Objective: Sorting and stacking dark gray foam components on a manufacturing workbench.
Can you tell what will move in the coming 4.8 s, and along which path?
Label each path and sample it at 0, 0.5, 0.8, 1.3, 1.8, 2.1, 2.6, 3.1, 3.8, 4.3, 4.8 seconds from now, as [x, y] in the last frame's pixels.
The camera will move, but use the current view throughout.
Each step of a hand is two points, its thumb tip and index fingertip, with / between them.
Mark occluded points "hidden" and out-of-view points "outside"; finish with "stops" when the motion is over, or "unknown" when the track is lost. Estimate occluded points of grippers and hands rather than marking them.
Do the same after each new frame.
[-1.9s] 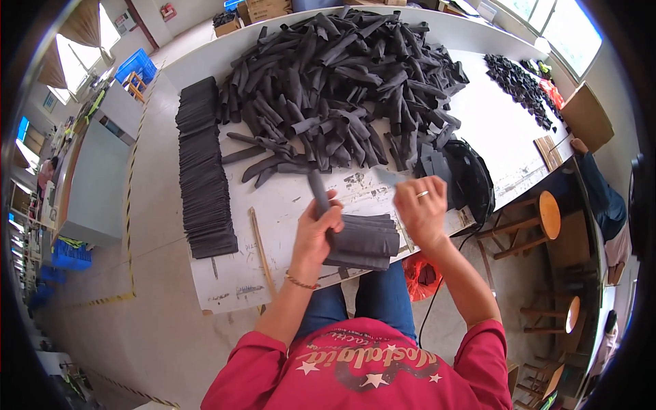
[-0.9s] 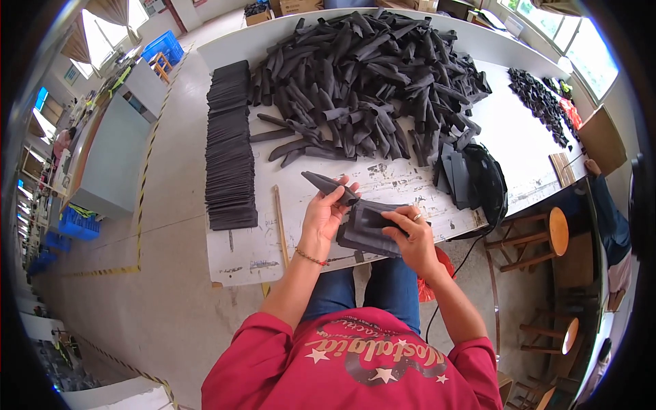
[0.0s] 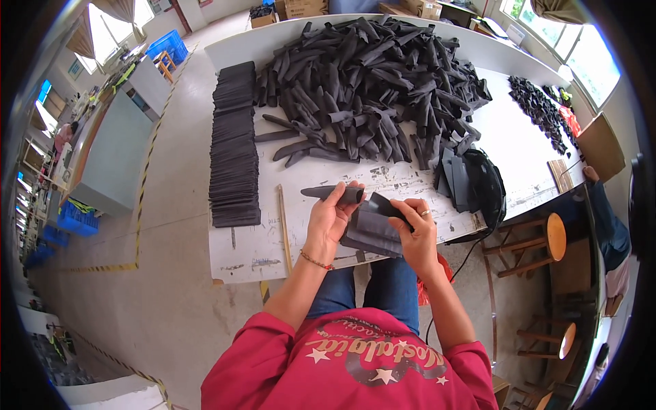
flat black insert strip: [392, 209] [407, 213] [404, 215] hidden hidden hidden hidden hidden hidden hidden hidden
left hand: [341, 184]/[348, 184] [353, 189]/[351, 188] [361, 190]/[353, 184] [358, 190]/[367, 189] [355, 191]/[367, 192] [343, 186]/[357, 188] [334, 178]/[350, 180] [344, 188]/[363, 191] [322, 185]/[338, 178] [328, 190]/[344, 183] [328, 190]/[343, 182]
right hand: [392, 221]/[394, 203] [396, 221]/[389, 207] [392, 220]/[387, 203] [366, 222]/[373, 204] [363, 227]/[367, 215] [372, 233]/[379, 215] [384, 241]/[387, 235] [376, 235]/[380, 231] [369, 232]/[374, 227] stops

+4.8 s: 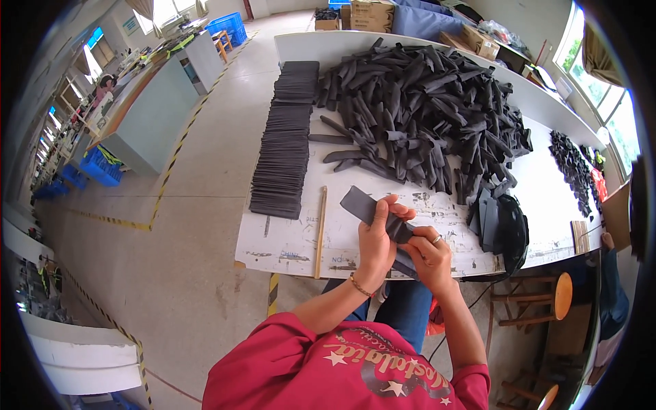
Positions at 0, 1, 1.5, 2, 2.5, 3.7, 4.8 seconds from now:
dark gray fabric sleeve: [377, 215] [381, 216] [381, 218] [379, 215] [389, 215] [418, 247] [418, 249]
left hand: [380, 201]/[394, 198] [375, 199]/[393, 191] [378, 201]/[396, 193] [374, 196]/[392, 191] [374, 192]/[392, 189] [386, 220]/[383, 219] [335, 144]/[334, 141]
right hand: [406, 246]/[411, 243] [397, 242]/[404, 242] [418, 230]/[412, 234] [399, 245]/[408, 230] [415, 250]/[423, 235] [446, 259]/[451, 255] [486, 218]/[495, 219]

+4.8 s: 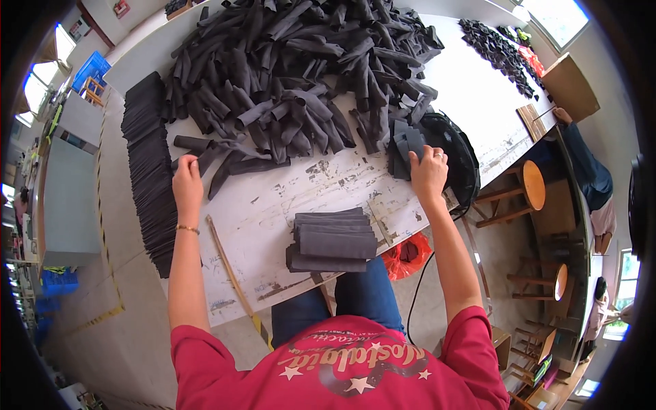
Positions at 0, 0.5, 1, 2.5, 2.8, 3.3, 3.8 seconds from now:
dark gray fabric sleeve: [208, 157] [204, 206] [245, 219] [294, 263] stops
flat black insert strip: [415, 146] [412, 151] [382, 197] [359, 258] [354, 256] [358, 248] [349, 248]
left hand: [196, 162]/[195, 159] [199, 199]/[215, 192] [239, 203]/[264, 197] [313, 252]/[310, 225] [312, 246]/[309, 229] stops
right hand: [413, 153]/[426, 150] [427, 150]/[428, 147] [377, 197]/[386, 188] [344, 247]/[340, 250] [341, 257]/[348, 247] [340, 253]/[341, 250] [335, 253]/[336, 249]

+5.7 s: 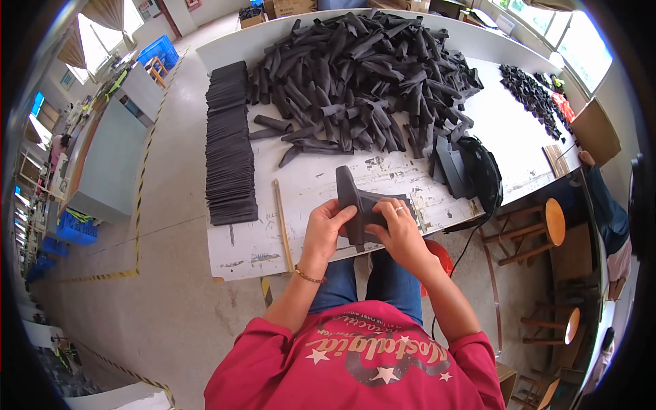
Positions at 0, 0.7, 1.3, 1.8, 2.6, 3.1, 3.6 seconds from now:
dark gray fabric sleeve: [350, 205] [333, 193] [335, 196] [325, 200] [324, 200] [323, 198] [330, 199]
flat black insert strip: [377, 210] [374, 220] [393, 218] hidden hidden hidden hidden
left hand: [352, 208]/[355, 203] [339, 190]/[341, 187] [355, 198]/[350, 186] [352, 193]/[360, 188] [335, 187]/[342, 185] [345, 192]/[352, 191] [320, 178]/[334, 172]
right hand: [373, 229]/[377, 207] [377, 231]/[376, 216] [380, 223]/[378, 208] [359, 227]/[368, 208] [368, 233]/[373, 220] [359, 225]/[362, 218] [370, 224]/[373, 217]

